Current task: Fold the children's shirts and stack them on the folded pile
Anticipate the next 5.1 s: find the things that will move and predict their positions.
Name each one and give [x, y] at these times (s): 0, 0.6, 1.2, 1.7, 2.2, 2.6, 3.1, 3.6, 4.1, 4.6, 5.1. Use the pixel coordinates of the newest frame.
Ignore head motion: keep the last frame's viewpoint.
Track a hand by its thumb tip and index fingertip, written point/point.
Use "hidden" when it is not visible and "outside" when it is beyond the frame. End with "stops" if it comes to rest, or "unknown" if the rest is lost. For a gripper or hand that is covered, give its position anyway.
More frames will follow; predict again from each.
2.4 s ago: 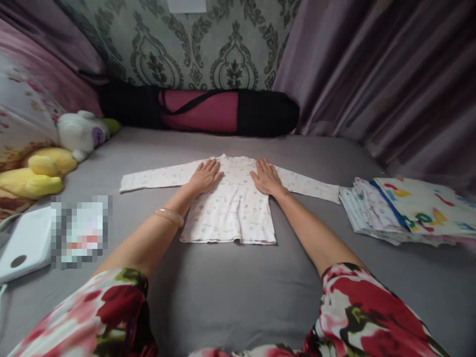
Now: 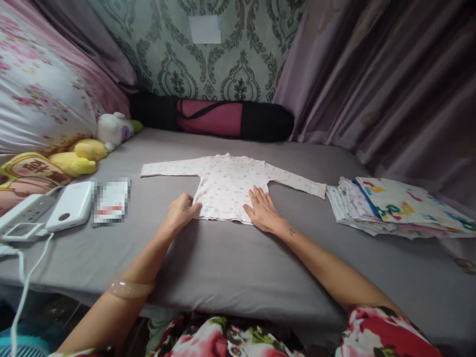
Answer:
left hand: [199, 203]/[193, 202] [196, 205]/[188, 212] [199, 179]/[194, 186] [201, 177]/[200, 180] [203, 173]/[201, 175] [231, 191]/[227, 181] [230, 191]/[227, 180] [227, 195]/[225, 185] [214, 205]/[216, 191] [220, 202]/[222, 195] [273, 217]/[274, 204]
right hand: [245, 206]/[250, 191] [239, 186]/[244, 177] [187, 219]/[180, 209] [210, 183]/[218, 172] [193, 221]/[189, 212] [244, 188]/[247, 178] [244, 189]/[247, 179] [244, 201]/[246, 187] [257, 221]/[253, 205] [290, 247]/[277, 234] [315, 183]/[318, 178]

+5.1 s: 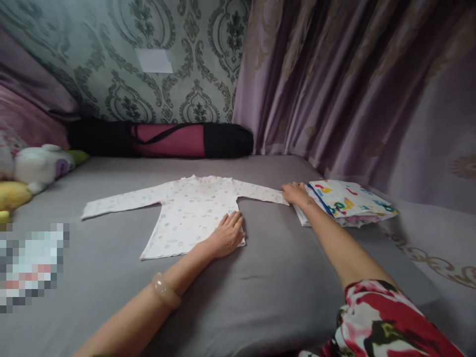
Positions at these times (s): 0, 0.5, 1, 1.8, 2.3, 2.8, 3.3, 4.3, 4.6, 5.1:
left hand: [244, 234]/[245, 220] [228, 190]/[232, 184] [238, 197]/[233, 180] [239, 199]/[237, 182] [231, 192]/[229, 177] [241, 195]/[236, 183] [240, 196]/[238, 179] [192, 183]/[195, 176] [191, 184]/[186, 173] [186, 185]/[190, 177]
right hand: [278, 192]/[280, 186] [281, 183]/[281, 183] [281, 174]/[285, 177] [234, 148]/[236, 153] [236, 149]/[237, 151] [271, 156]/[272, 157] [267, 156]/[268, 157] [229, 173]/[224, 173] [239, 179]/[235, 178] [217, 186]/[227, 179]

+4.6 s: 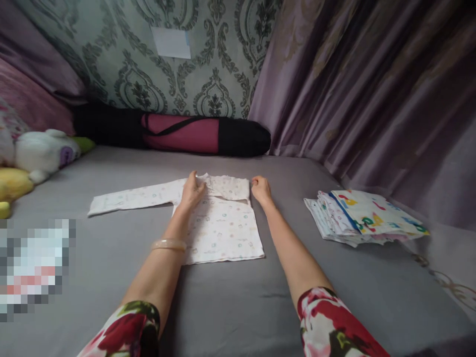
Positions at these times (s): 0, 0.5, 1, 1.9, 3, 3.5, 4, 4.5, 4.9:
left hand: [204, 184]/[199, 172] [198, 185]/[203, 176] [200, 183]/[202, 177] [212, 190]/[205, 182] [227, 265]/[233, 253] [114, 196]/[113, 195] [111, 200]/[101, 199] [103, 179]/[98, 183] [122, 146]/[123, 144]
right hand: [255, 183]/[250, 180] [231, 188]/[241, 181] [228, 188]/[235, 178] [231, 188]/[238, 180] [233, 202]/[233, 190] [221, 190]/[224, 180] [195, 185]/[202, 177] [178, 190]/[185, 180] [171, 192]/[182, 181]

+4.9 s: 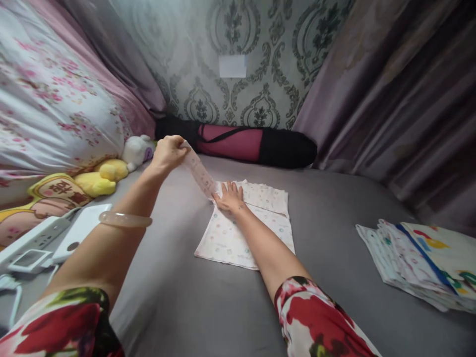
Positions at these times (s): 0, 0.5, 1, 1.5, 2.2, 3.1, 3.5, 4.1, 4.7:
left hand: [187, 151]/[187, 149] [257, 160]/[256, 160] [231, 192]/[234, 187] [234, 193]/[230, 186] [248, 198]/[246, 188] [244, 195]/[240, 184] [245, 195]/[242, 184] [249, 205]/[249, 193] [228, 225]/[230, 209]
right hand: [213, 193]/[222, 184] [271, 183]/[257, 185] [265, 191]/[262, 185] [272, 195]/[270, 192] [251, 200]/[250, 190] [263, 196]/[264, 187] [265, 195]/[264, 187] [259, 207]/[256, 195] [267, 231]/[264, 215]

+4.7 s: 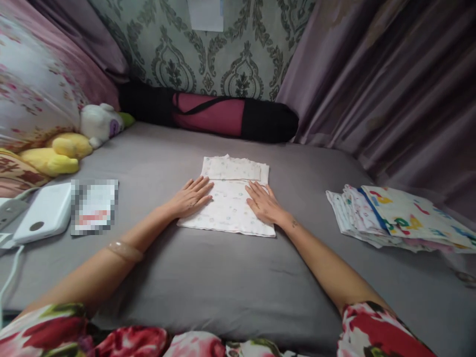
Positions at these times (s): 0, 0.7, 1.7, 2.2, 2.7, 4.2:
white patterned long-sleeve children's shirt: [231, 195] [232, 196] [233, 191] [233, 195] [234, 185] [237, 173]
left hand: [211, 196]/[214, 182] [215, 230]/[219, 231] [215, 218]/[215, 220] [197, 221]/[205, 220] [194, 193]/[195, 194] [210, 158]/[207, 158]
right hand: [249, 199]/[246, 186] [256, 241]/[245, 237] [247, 235]/[248, 225] [272, 232]/[260, 230] [276, 210]/[267, 206] [267, 166]/[270, 170]

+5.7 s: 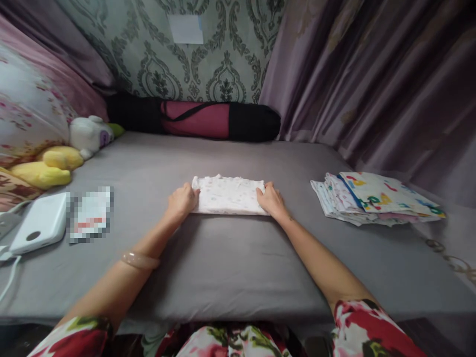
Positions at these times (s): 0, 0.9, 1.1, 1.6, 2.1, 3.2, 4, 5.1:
left hand: [198, 191]/[192, 193] [221, 194]/[222, 187] [225, 199]/[226, 186] [229, 209]/[225, 187] [216, 194]/[213, 182] [204, 190]/[206, 183] [188, 181]/[192, 174] [224, 191]/[222, 180]
right hand: [259, 190]/[265, 189] [239, 192]/[236, 181] [229, 198]/[226, 185] [232, 198]/[227, 185] [241, 194]/[245, 182] [233, 197]/[233, 183] [208, 193]/[210, 182] [232, 192]/[237, 180]

